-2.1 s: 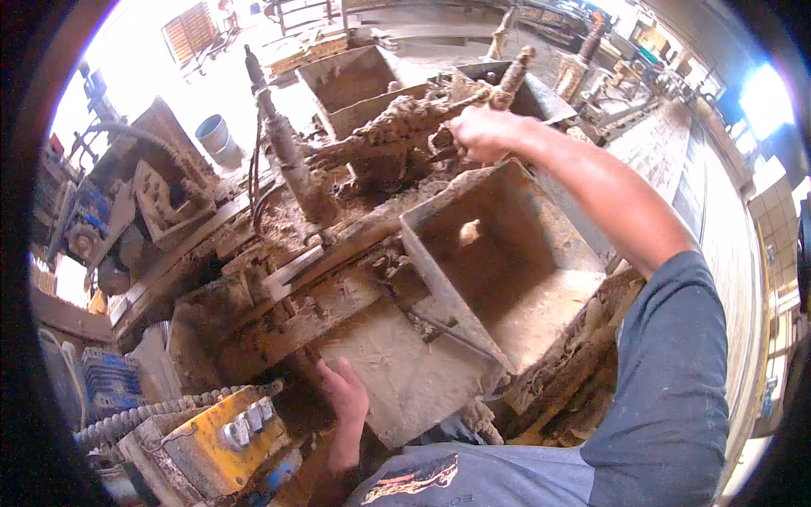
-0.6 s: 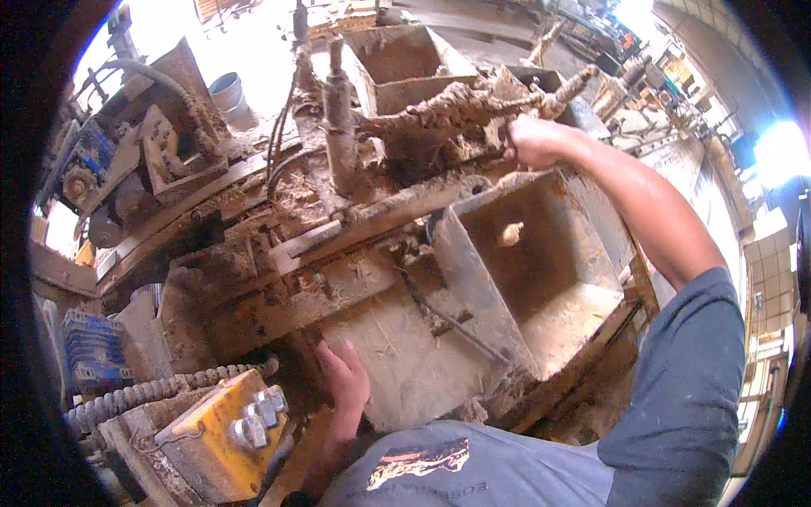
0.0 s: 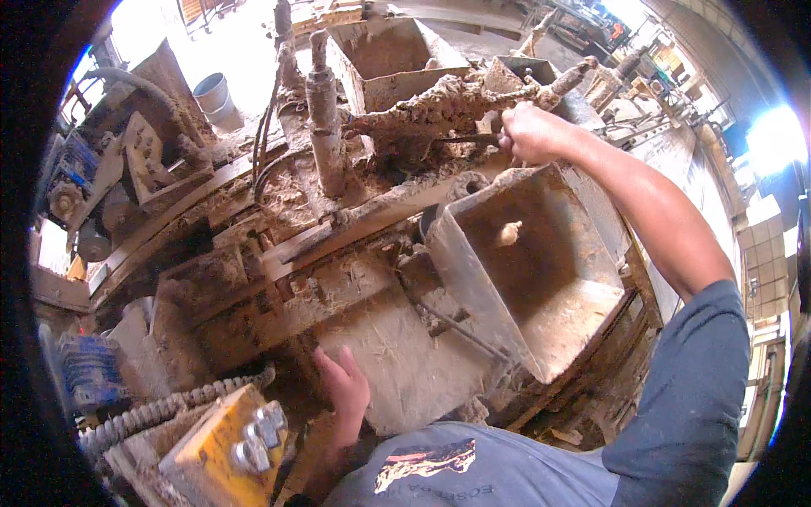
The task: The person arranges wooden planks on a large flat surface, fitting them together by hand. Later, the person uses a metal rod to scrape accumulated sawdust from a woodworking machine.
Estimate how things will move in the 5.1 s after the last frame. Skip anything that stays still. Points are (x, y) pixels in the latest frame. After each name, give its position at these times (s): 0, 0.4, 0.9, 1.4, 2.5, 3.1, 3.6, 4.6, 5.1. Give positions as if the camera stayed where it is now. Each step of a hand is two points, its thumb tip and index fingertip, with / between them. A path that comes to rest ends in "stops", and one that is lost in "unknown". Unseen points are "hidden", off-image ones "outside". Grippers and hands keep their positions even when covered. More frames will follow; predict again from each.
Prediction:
right hand: (514, 138)/(517, 137) (499, 131)/(506, 130) (522, 132)/(527, 135) (509, 135)/(528, 141) (506, 136)/(513, 131) (509, 134)/(517, 143) (498, 140)/(505, 135) (508, 139)/(512, 139) (499, 126)/(512, 134)

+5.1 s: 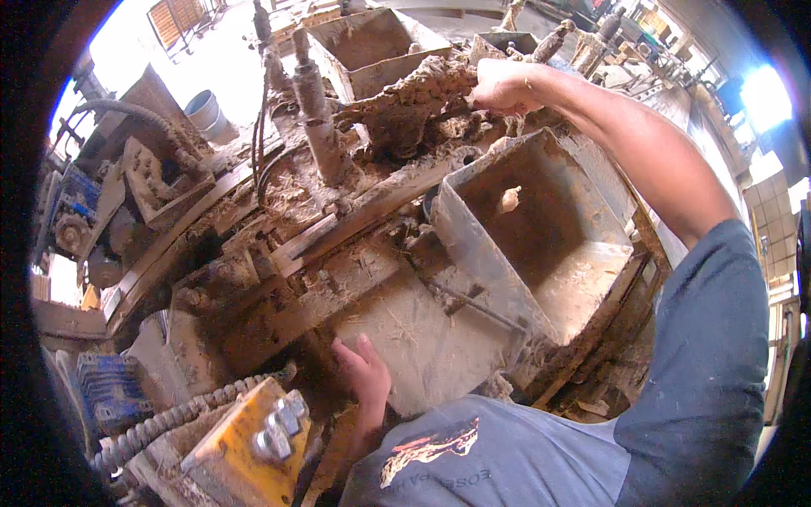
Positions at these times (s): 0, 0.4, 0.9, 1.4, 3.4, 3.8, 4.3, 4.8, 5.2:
flat metal scraper rod: (459, 109) (475, 100) (464, 133) (459, 125) hidden outside (140, 484) (104, 425) (90, 392)
left hand: (364, 339)/(341, 335) (365, 342)/(342, 340) (363, 343)/(341, 340) (365, 347)/(341, 344) outside unknown
right hand: (488, 103)/(502, 109) (508, 99)/(521, 99) (508, 120)/(506, 124) (492, 128)/(501, 122) unknown

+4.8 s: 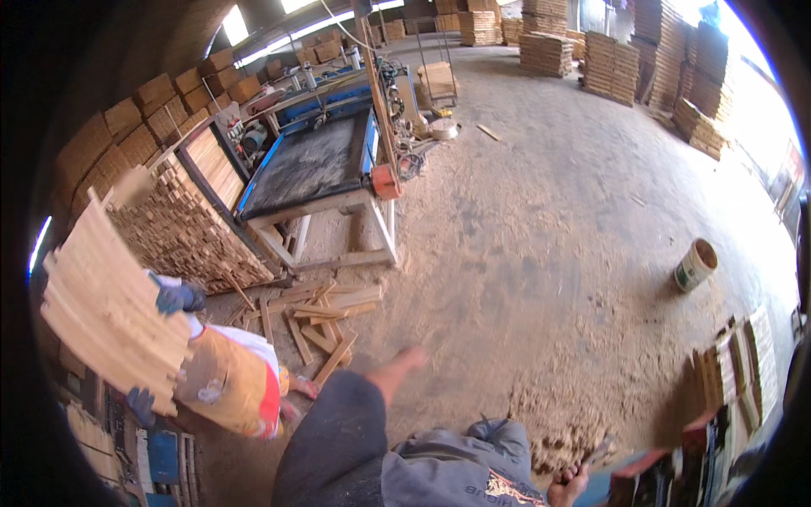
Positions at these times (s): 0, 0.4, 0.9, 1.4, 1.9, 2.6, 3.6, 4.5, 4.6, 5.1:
flat metal scraper rod: (593, 456) (639, 398) (704, 369) (740, 403) hidden hidden hidden hidden hidden hidden
left hand: (434, 359)/(430, 359) (542, 283)/(539, 284) (606, 271)/(602, 271) (740, 300)/(739, 302) (732, 386)/(731, 385) unknown
right hand: (589, 464)/(580, 464) (643, 387)/(640, 384) (700, 368)/(696, 364) (739, 397)/(739, 391) unknown

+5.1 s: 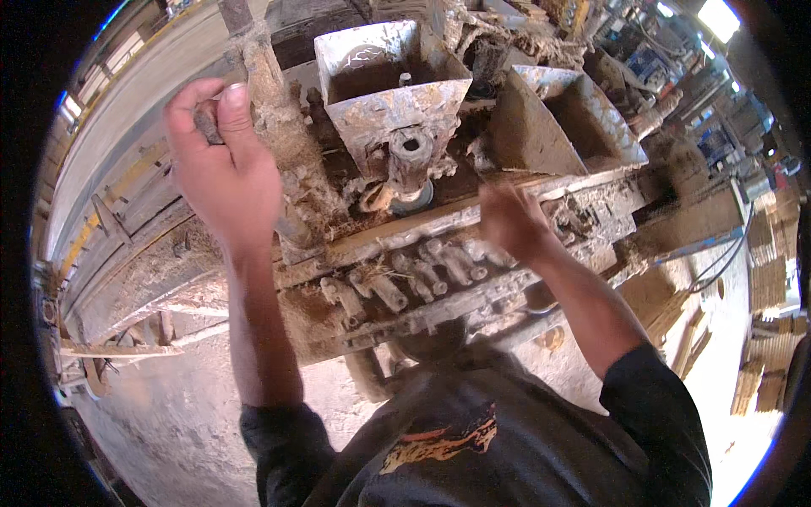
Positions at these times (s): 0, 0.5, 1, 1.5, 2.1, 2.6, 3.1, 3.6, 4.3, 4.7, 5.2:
flat metal scraper rod: (476, 172) (498, 190) (500, 174) (491, 160) (485, 164) (455, 158) (488, 170) (490, 165) (471, 151) (484, 166) (466, 160)
left hand: (233, 83)/(216, 86) (232, 101)/(214, 111) (226, 96)/(205, 113) (225, 95)/(211, 117) (224, 90)/(208, 117) (230, 85)/(212, 110) (211, 106)/(196, 131) (214, 96)/(197, 126) (243, 79)/(219, 102) (222, 101)/(203, 122) (214, 94)/(197, 118)
right hand: (485, 192)/(486, 182) (521, 228)/(519, 211) (511, 210)/(512, 210) (507, 207)/(507, 208) (492, 200)/(493, 200) (479, 177)/(478, 177) (511, 207)/(498, 197) (507, 207)/(505, 211) (480, 170)/(480, 172) (508, 209)/(507, 214) (486, 188)/(483, 192)

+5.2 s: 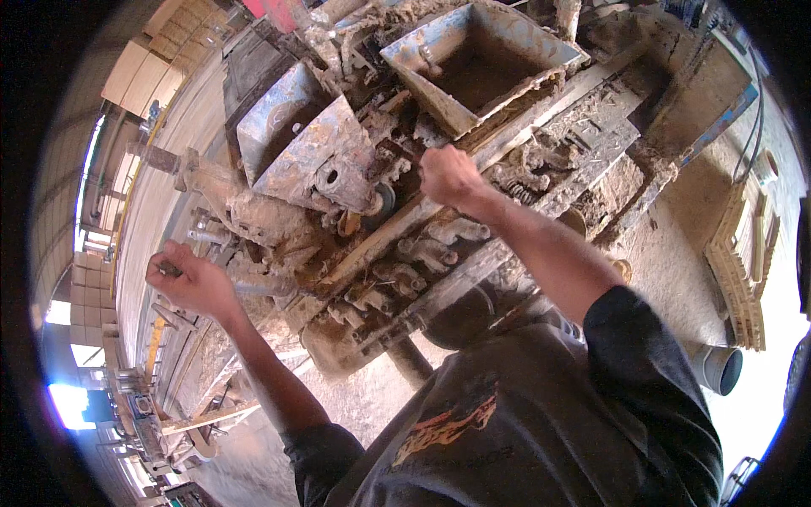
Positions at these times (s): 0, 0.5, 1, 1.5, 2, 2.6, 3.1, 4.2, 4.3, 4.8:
flat metal scraper rod: (407, 152) (412, 151) (417, 152) (413, 157) (396, 147) (400, 157) (396, 158) (381, 152) (385, 153) (392, 149)
left hand: (169, 236)/(172, 249) (210, 181)/(185, 188) (383, 144)/(381, 138) (398, 85)/(392, 79) (395, 94)/(395, 82) (320, 135)/(330, 106) (162, 219)/(165, 203) (153, 229)/(155, 213) stops
right hand: (437, 169)/(439, 173) (434, 180)/(436, 182) (430, 181)/(433, 182) (438, 178)/(436, 178) (424, 173)/(422, 174) (443, 184)/(432, 181) (407, 177)/(417, 188) (386, 187)/(394, 179) (380, 184)/(391, 175) (376, 183)/(388, 184)

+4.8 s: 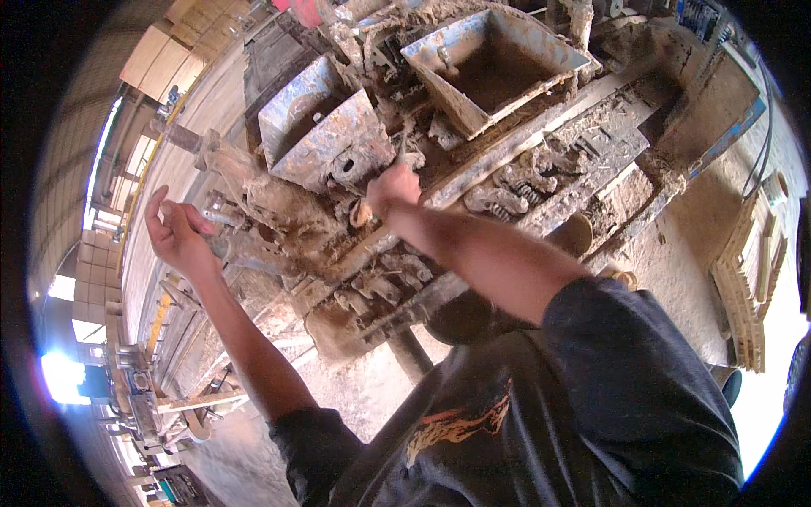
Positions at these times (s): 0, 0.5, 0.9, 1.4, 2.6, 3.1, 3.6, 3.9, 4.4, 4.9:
flat metal scraper rod: (403, 147) (420, 146) (436, 147) (402, 166) (424, 155) (421, 161) (438, 149) (466, 173) (356, 208) (329, 209)
left hand: (172, 199)/(169, 186) (177, 183)/(176, 170) (164, 213)/(163, 204) (159, 217)/(162, 206) (162, 209)/(160, 203) (160, 223)/(160, 215) (162, 208)/(161, 201) (168, 211)/(165, 204) (175, 186)/(174, 181) (171, 187)/(165, 190)
right hand: (386, 178)/(397, 180) (426, 153)/(422, 156) (465, 176)/(460, 178) (435, 184)/(435, 180) (443, 171)/(446, 170) (454, 183)/(452, 187) (455, 160)/(455, 159) (500, 190)/(492, 178) (405, 203)/(397, 196) (328, 181)/(337, 181)

